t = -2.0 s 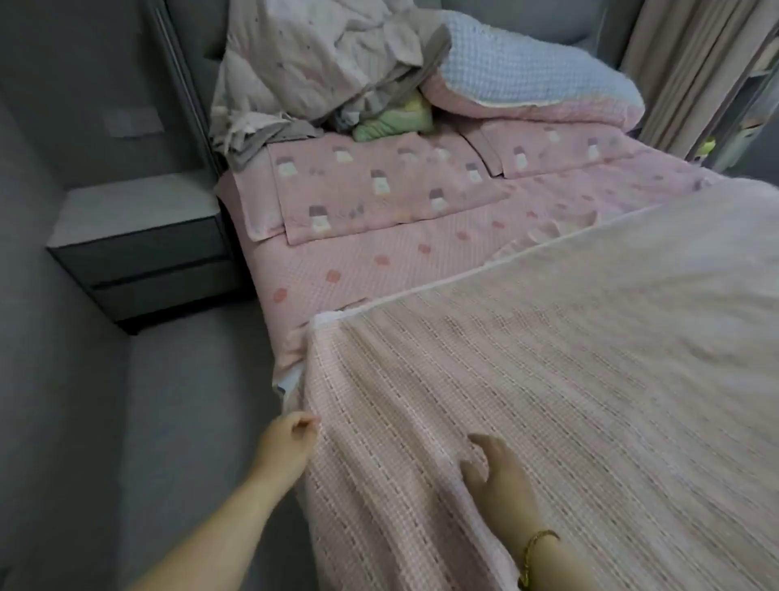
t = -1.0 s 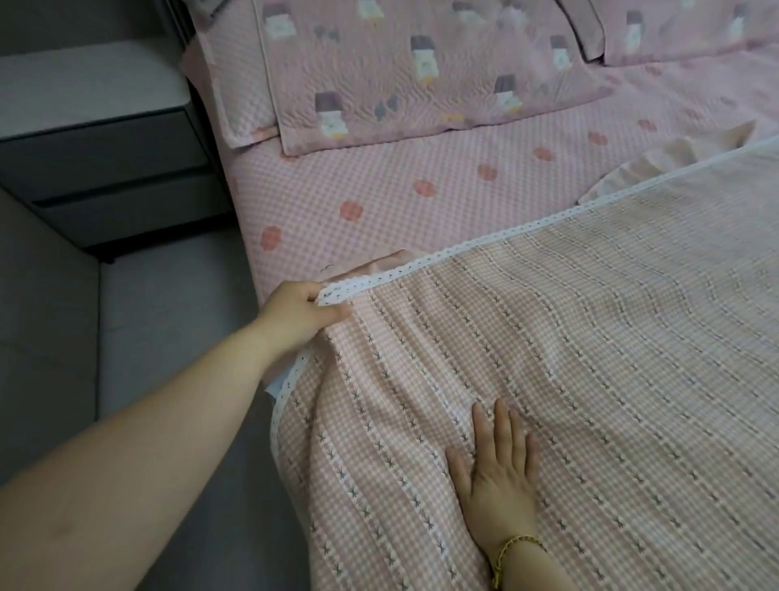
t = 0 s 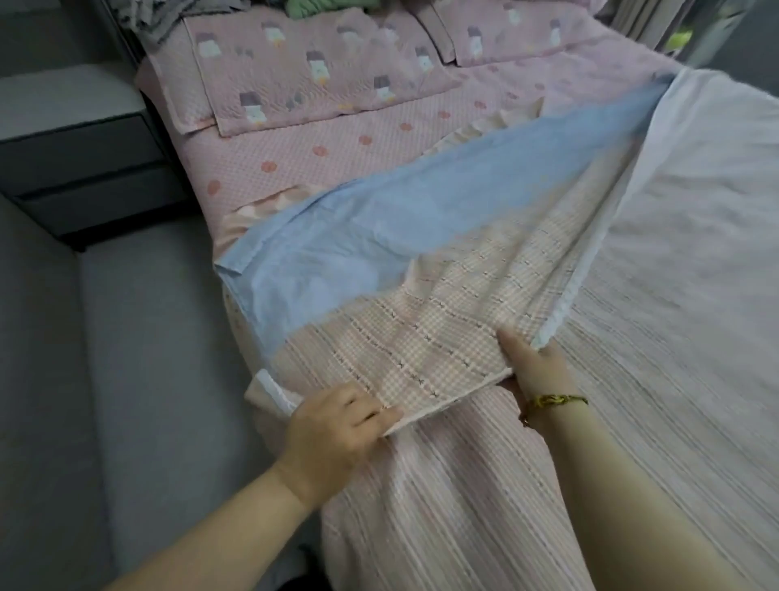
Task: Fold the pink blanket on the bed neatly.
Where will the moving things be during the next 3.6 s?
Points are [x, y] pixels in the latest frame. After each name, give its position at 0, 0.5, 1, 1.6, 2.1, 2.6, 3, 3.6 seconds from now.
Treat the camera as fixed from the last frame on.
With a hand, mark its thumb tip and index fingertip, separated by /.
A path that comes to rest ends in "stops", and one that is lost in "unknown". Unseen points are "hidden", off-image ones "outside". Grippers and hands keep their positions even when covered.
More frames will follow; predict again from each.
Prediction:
pink checked blanket with lace trim: [584, 329] [626, 423] [619, 510] [662, 576] outside outside outside outside
left hand: [382, 407]/[397, 399] [467, 573]/[470, 574] outside outside outside outside outside outside
right hand: [494, 325]/[490, 328] [616, 494]/[609, 506] [676, 588]/outside outside outside outside outside outside

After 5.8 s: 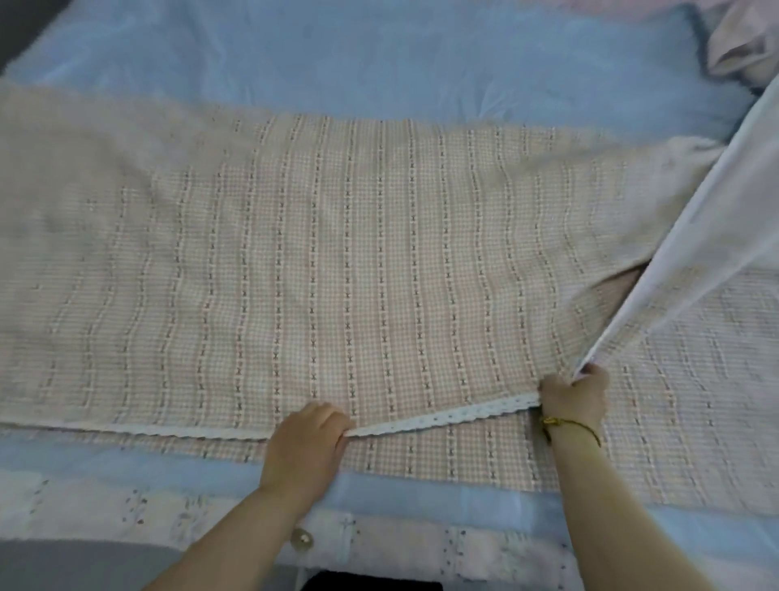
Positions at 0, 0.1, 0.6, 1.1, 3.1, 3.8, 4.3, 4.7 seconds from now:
pink checked blanket with lace trim: [365, 286] [378, 299] [561, 298] outside [720, 321] [676, 341] [683, 342] outside
left hand: [345, 434]/[345, 444] [353, 441]/[343, 456] [540, 391]/[536, 396] [738, 224]/[745, 226] outside/[758, 462] [605, 524]/[632, 498] outside/[753, 520] outside
right hand: [556, 376]/[579, 365] [546, 376]/[569, 367] [668, 359]/[664, 345] outside outside outside outside outside

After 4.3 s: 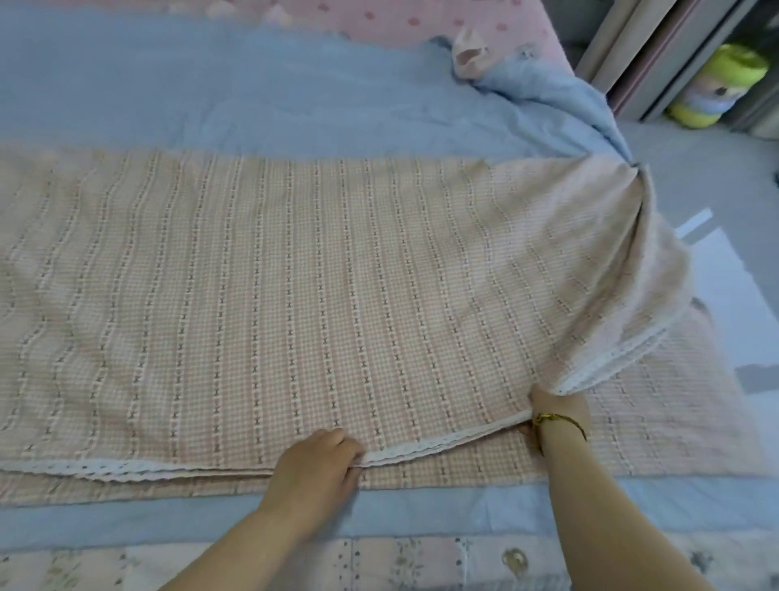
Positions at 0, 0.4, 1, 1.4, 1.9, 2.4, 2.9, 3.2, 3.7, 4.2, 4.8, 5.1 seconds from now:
pink checked blanket with lace trim: [329, 317] [386, 325] [441, 312] [444, 312] [461, 305] [471, 302] [484, 302] [484, 299] [477, 300] [483, 302] [481, 305] [466, 317]
left hand: [361, 469]/[360, 478] [600, 398]/[584, 394] [690, 368]/[671, 371] [713, 419]/[702, 389] [715, 434]/[702, 431] [717, 442]/[722, 406] [683, 486]/[728, 426] [705, 456]/[749, 420] outside outside outside/[763, 447] outside
right hand: [532, 387]/[539, 394] [636, 322]/[629, 333] outside/[776, 338] [776, 371]/[740, 372] outside/[773, 407] outside/[747, 393] outside outside outside/[773, 387] outside outside/[769, 452] outside

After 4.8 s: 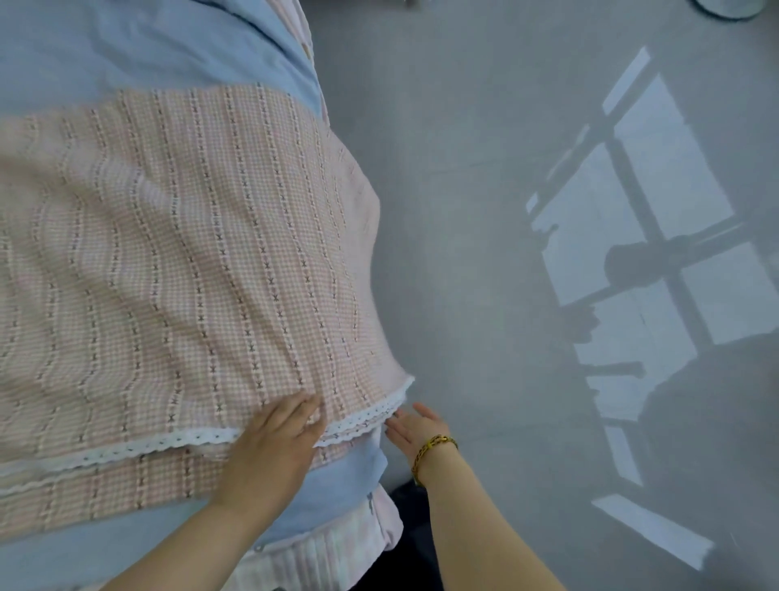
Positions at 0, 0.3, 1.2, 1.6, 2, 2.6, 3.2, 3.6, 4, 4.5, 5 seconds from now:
pink checked blanket with lace trim: [177, 280] [149, 302] [149, 302] [149, 302] [149, 302] [121, 354] [175, 325] [153, 307] [146, 276] [101, 280] [110, 279]
light blue sheet: [134, 46] [134, 46] [134, 46] [46, 27] [119, 33] outside stops
left hand: [301, 445]/[309, 434] [307, 412]/[303, 434] [229, 123]/[183, 118] [196, 73]/[148, 69] [182, 40]/[135, 62] [246, 99]/[237, 130] [422, 111]/[371, 154] [465, 155]/[431, 161] [502, 65]/[459, 102] [493, 65]/[461, 85] [483, 53]/[465, 69]
right hand: [372, 422]/[386, 416] [392, 413]/[395, 392] [361, 27]/[350, 27] outside outside [273, 97]/[277, 85] [374, 167]/[371, 183] [380, 105]/[384, 109] [512, 76]/[488, 89] outside outside

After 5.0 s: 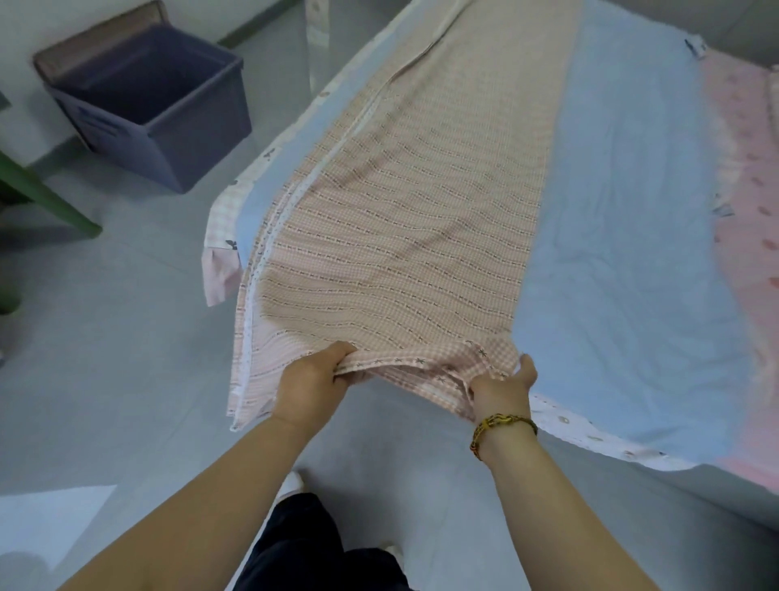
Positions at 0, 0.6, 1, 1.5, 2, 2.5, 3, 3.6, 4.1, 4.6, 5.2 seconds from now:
pink checked blanket with lace trim: [420, 201] [436, 165] [436, 139] [435, 136] [440, 152] [431, 162] [433, 182] [416, 226] [434, 207] [417, 213] [422, 226]
left hand: [357, 366]/[358, 353] [355, 352]/[355, 343] [227, 275]/[238, 273] [308, 206]/[323, 203] [243, 233]/[255, 256] [297, 247]/[305, 283] [242, 285]/[243, 278] [117, 330]/[138, 308] [133, 344]/[158, 327] [137, 365]/[154, 341] [147, 327]/[146, 333]
right hand: [471, 374]/[509, 341] [376, 338]/[367, 333] [393, 223]/[385, 227] [264, 239]/[284, 219] [319, 251]/[322, 245] [292, 262]/[301, 278] [335, 325]/[345, 309] [484, 465]/[509, 426] [576, 522]/[543, 474] [526, 519]/[489, 484] [500, 527]/[480, 478]

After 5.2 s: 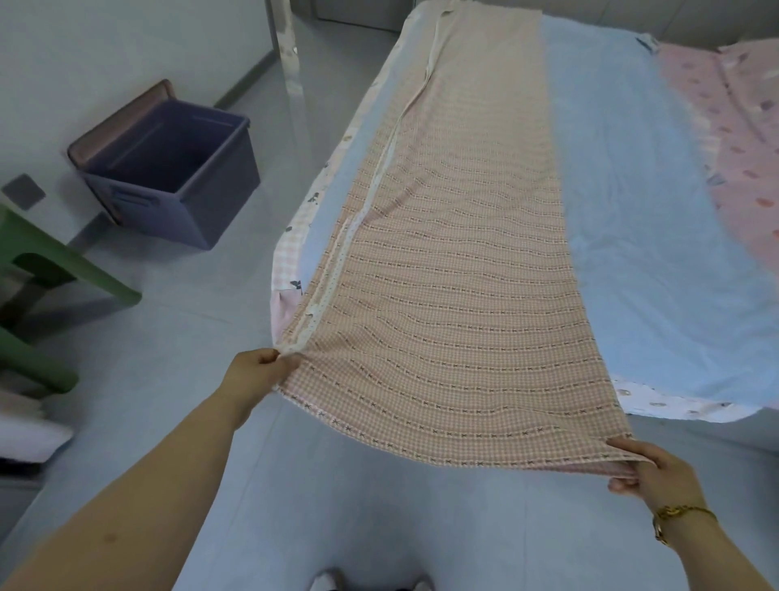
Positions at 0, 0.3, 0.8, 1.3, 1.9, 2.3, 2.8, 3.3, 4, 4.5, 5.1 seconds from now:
pink checked blanket with lace trim: [463, 238] [461, 221] [478, 183] [470, 207] [484, 180] [462, 202] [447, 192] [465, 126] [442, 170] stops
left hand: [299, 357]/[300, 362] [245, 321]/[238, 336] [234, 230]/[242, 235] [255, 361]/[255, 364] [217, 334]/[223, 342] [240, 350]/[247, 356] [284, 323]/[285, 310] [406, 275]/[394, 271] [359, 234]/[348, 239] [334, 231]/[327, 235] [374, 245]/[372, 224]
right hand: [638, 471]/[606, 435] [652, 471]/[620, 439] [738, 339]/[732, 314] [704, 468]/[664, 431] [732, 450]/[684, 403] [694, 458]/[666, 432] [611, 360]/[569, 334] [405, 289]/[386, 254] [387, 290]/[372, 267] [397, 294]/[384, 274] [401, 289]/[388, 272]

